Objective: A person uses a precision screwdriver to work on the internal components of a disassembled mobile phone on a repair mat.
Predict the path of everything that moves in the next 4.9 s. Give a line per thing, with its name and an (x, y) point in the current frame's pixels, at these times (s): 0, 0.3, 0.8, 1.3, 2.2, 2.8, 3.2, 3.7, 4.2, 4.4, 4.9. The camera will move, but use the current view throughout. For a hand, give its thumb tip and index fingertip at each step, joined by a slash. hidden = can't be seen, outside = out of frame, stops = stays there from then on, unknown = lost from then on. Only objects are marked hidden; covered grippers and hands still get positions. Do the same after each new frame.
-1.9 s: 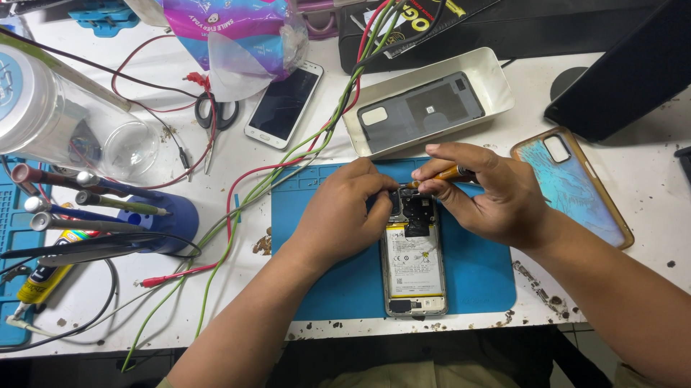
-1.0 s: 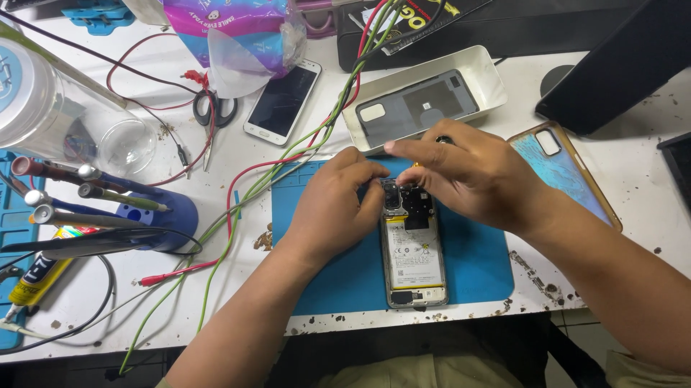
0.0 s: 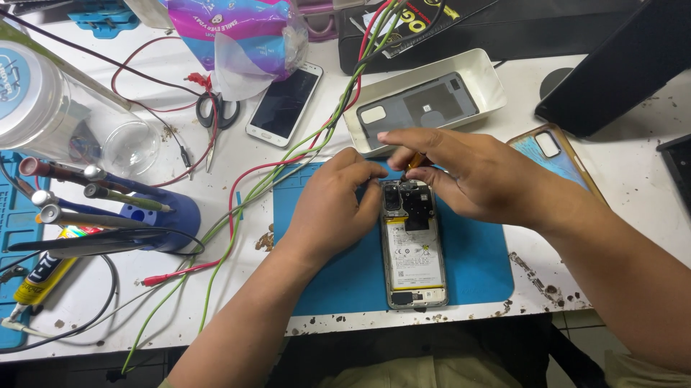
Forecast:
gold precision screwdriver: (417, 161) (416, 159) (419, 161) (419, 161) (524, 208) (524, 215) (521, 204) (511, 186) (542, 247) (539, 241) (530, 238)
left hand: (377, 183)/(385, 173) (375, 184)/(385, 173) (374, 184)/(385, 175) (297, 168)/(291, 169) (307, 183)/(304, 193) (308, 179)/(305, 190) (315, 180)/(308, 188) (308, 177)/(312, 185) (421, 199)/(418, 210) (424, 202)/(423, 214) (422, 203)/(422, 214)
right hand: (418, 176)/(386, 138) (415, 174)/(388, 133) (401, 183)/(394, 134) (410, 180)/(396, 128) (508, 226)/(538, 172) (502, 234)/(534, 183) (498, 222)/(530, 172) (493, 204)/(520, 148) (520, 261)/(622, 237) (517, 254)/(610, 226) (513, 248)/(603, 225)

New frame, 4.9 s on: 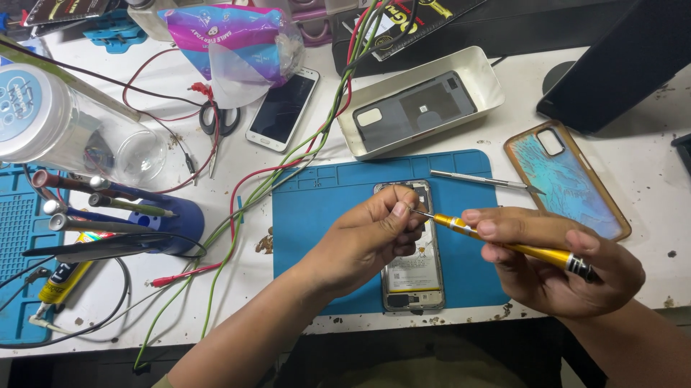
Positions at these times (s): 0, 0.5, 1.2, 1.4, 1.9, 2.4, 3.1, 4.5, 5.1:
gold precision screwdriver: (510, 244) (511, 235) (515, 244) (519, 246) (512, 244) (517, 243) (520, 242) (413, 203) (398, 201)
left hand: (408, 207)/(409, 218) (404, 207)/(404, 219) (410, 218)/(411, 232) (410, 219)/(410, 232) (409, 220)/(408, 232) (410, 219)/(411, 232) (410, 219)/(413, 227) (349, 176)/(369, 172) (343, 173)/(363, 170)
right hand: (498, 253)/(577, 232) (493, 239)/(575, 206) (501, 248)/(580, 217) (503, 253)/(589, 216) (495, 253)/(569, 221) (490, 250)/(565, 217) (494, 251)/(568, 218) (392, 222)/(402, 175) (388, 223)/(383, 169)

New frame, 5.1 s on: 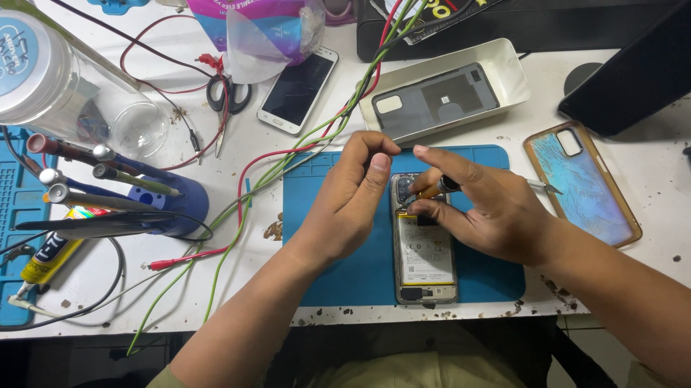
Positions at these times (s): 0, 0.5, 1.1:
gold precision screwdriver: (432, 191) (418, 198) (420, 194)
left hand: (382, 157)/(398, 156) (318, 139)/(314, 139) (316, 163)/(325, 164)
right hand: (416, 213)/(422, 156) (418, 211)/(398, 177) (422, 209)/(406, 156)

